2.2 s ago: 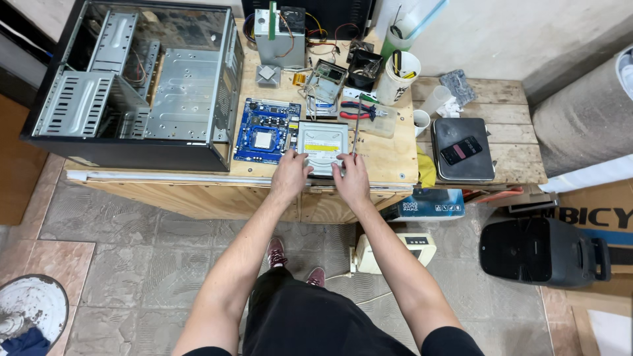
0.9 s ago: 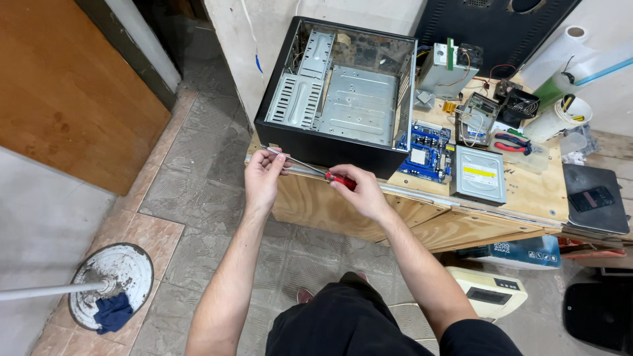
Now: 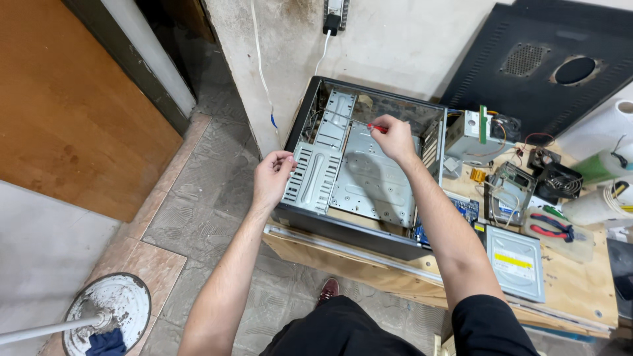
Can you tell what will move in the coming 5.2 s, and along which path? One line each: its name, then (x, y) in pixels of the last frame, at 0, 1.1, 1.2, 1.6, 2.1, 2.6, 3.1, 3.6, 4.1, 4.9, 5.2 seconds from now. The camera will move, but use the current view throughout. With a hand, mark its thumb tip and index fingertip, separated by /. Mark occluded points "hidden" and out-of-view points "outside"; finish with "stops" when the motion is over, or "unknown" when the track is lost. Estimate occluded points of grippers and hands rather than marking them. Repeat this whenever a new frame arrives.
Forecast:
red-handled screwdriver: (364, 125) (372, 109) (371, 109) (369, 108) stops
left hand: (291, 157)/(293, 154) (344, 103)/(345, 103) (341, 103)/(342, 102) (338, 100)/(340, 100) (337, 100)/(339, 100) (337, 100)/(339, 99) stops
right hand: (371, 129)/(373, 122) (380, 108)/(377, 105) (380, 108)/(376, 105) (378, 108)/(374, 105) (387, 96)/(384, 109) (381, 110)/(382, 104) (379, 102)/(381, 97) (376, 110)/(378, 101) (381, 101)/(379, 109) (383, 103)/(382, 110) (379, 112)/(383, 103)

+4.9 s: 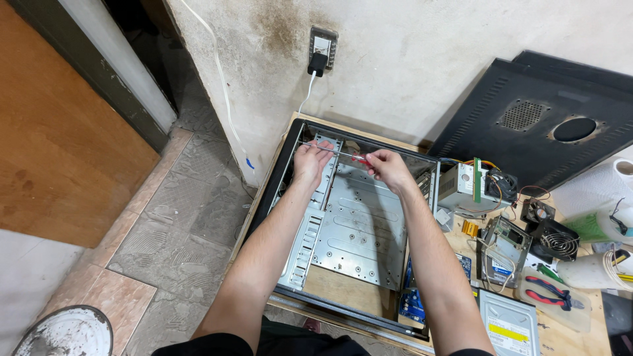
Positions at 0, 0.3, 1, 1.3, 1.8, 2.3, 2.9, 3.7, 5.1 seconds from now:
left hand: (315, 145)/(316, 141) (314, 144)/(316, 140) (313, 144)/(315, 140) (313, 144)/(315, 140) (312, 141)/(316, 140) (315, 144)/(316, 141) (316, 145)/(317, 141) (315, 145)/(317, 142) (283, 145)/(281, 136)
right hand: (367, 154)/(366, 160) (362, 163)/(367, 153) (360, 165)/(365, 156) (365, 147)/(363, 157) (359, 167)/(362, 150) (360, 162)/(363, 153) (360, 159)/(360, 158) (355, 167)/(358, 155) (360, 154)/(356, 150)

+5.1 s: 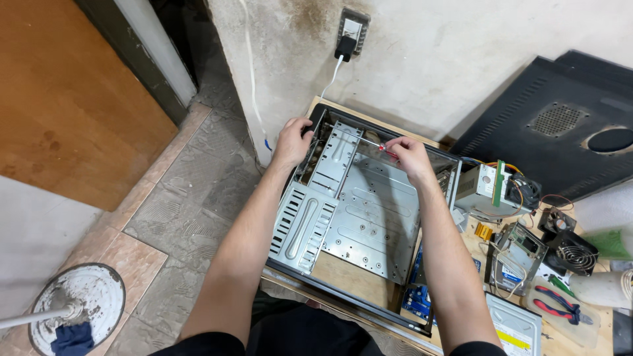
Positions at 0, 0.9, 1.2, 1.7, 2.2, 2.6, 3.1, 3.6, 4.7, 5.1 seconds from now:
black open computer case: (358, 213) (349, 204) (349, 208) (350, 207) (349, 206) (349, 207) (349, 207) (352, 208) (345, 203) (349, 207)
red-handled screwdriver: (378, 146) (338, 131) (338, 136) (372, 171) (367, 184) (345, 209) (327, 245) (337, 248) (478, 325) (499, 328)
left hand: (310, 131)/(309, 122) (308, 142)/(314, 134) (308, 145)/(312, 134) (308, 145)/(311, 129) (294, 154)/(298, 137) (270, 185)/(278, 166) (258, 218)/(262, 194) (260, 221)/(256, 198) (359, 320)/(352, 295) (368, 315)/(348, 295)
right hand: (388, 148)/(384, 144) (360, 132)/(364, 123) (363, 140)/(368, 129) (395, 172)/(399, 163) (386, 179)/(388, 170) (370, 212)/(373, 202) (352, 248)/(349, 236) (362, 255)/(359, 244) (471, 328)/(474, 318) (490, 332)/(500, 326)

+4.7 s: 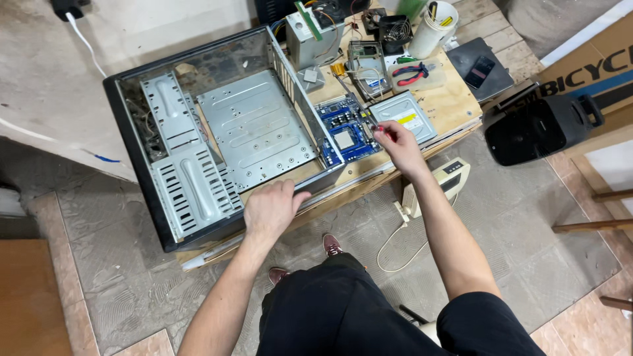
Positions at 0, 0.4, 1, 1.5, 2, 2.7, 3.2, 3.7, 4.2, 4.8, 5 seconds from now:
black open computer case: (223, 138) (220, 139) (226, 136) (234, 129) (246, 124) (223, 86) (219, 67) (181, 70) (187, 52) (197, 30) (199, 31)
red-handled screwdriver: (374, 126) (398, 121) (404, 126) (404, 126) (404, 126) (404, 126) (404, 126) (396, 122) (367, 117) (241, 150) (239, 151)
left hand: (308, 202)/(290, 192) (309, 192)/(285, 194) (191, 214)/(147, 219) (186, 228)/(182, 230) (168, 218)/(159, 224) (94, 159)/(81, 163) (197, 174)/(160, 158) (169, 163)/(132, 132) (140, 128)/(106, 107) (140, 99)/(99, 72) (139, 99)/(98, 73)
right hand: (375, 134)/(372, 126) (397, 130)/(400, 120) (330, 156)/(325, 133) (327, 167)/(330, 160) (332, 118)/(341, 120) (311, 125)/(330, 62) (307, 98)/(330, 38) (394, 125)/(396, 117) (373, 123)/(374, 115) (253, 154)/(246, 149) (244, 151)/(244, 148)

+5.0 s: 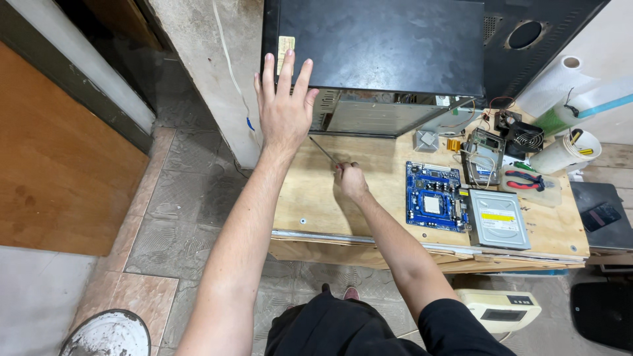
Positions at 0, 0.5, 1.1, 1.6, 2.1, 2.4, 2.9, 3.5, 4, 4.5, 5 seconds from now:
black open computer case: (371, 64) (368, 61) (375, 67) (373, 94) (361, 111) stops
red-handled screwdriver: (336, 164) (333, 161) (373, 191) (370, 200) (374, 211) (376, 220) (426, 238) (605, 303) outside outside outside
small screw: hidden hidden (341, 152) (334, 160) (344, 164) (349, 170) (396, 183) hidden hidden hidden hidden
left hand: (317, 87)/(309, 60) (314, 86)/(308, 58) (298, 86)/(315, 74) (294, 90)/(308, 75) (310, 107)/(310, 85) (331, 172)/(333, 164) (392, 183)/(395, 179) (528, 218)/(533, 214) (532, 217)/(533, 217) (526, 216)/(521, 216) (531, 216)/(528, 217)
right hand: (339, 166)/(340, 165) (338, 164)/(337, 162) (378, 197)/(375, 192) (377, 207)/(374, 201) (381, 220)/(379, 214) (386, 229)/(381, 221) (431, 247)/(425, 239) (607, 305)/(599, 284) outside outside outside

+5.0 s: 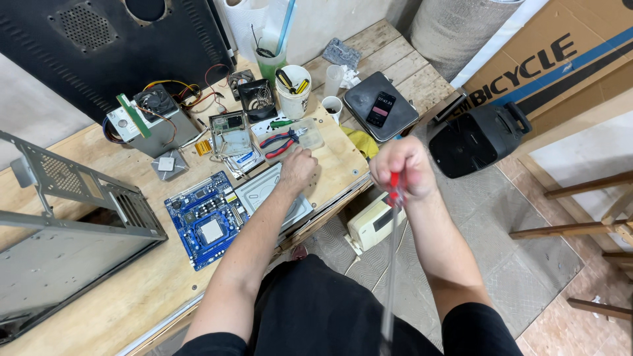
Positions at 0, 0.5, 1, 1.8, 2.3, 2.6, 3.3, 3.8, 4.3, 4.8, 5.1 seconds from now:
black open computer case: (59, 237) (59, 237) (59, 237) (59, 237) (59, 237) (59, 237) outside outside (5, 289) (14, 288) (14, 292)
red-handled screwdriver: (394, 213) (321, 179) (304, 206) (158, 304) (174, 273) (170, 204) (120, 187) (111, 175) (132, 186) (127, 192) (94, 187)
left hand: (312, 167)/(311, 168) (329, 185)/(329, 177) (254, 215)/(258, 216) (96, 336)/(106, 333) outside outside outside outside outside outside outside
right hand: (419, 190)/(398, 179) (339, 178)/(332, 174) (318, 216)/(291, 196) (165, 281)/(141, 318) (142, 261)/(151, 267) (145, 214)/(153, 196) (102, 206)/(128, 214) (93, 190)/(122, 199) (125, 207)/(149, 214) (124, 214)/(148, 218) (99, 211)/(115, 206)

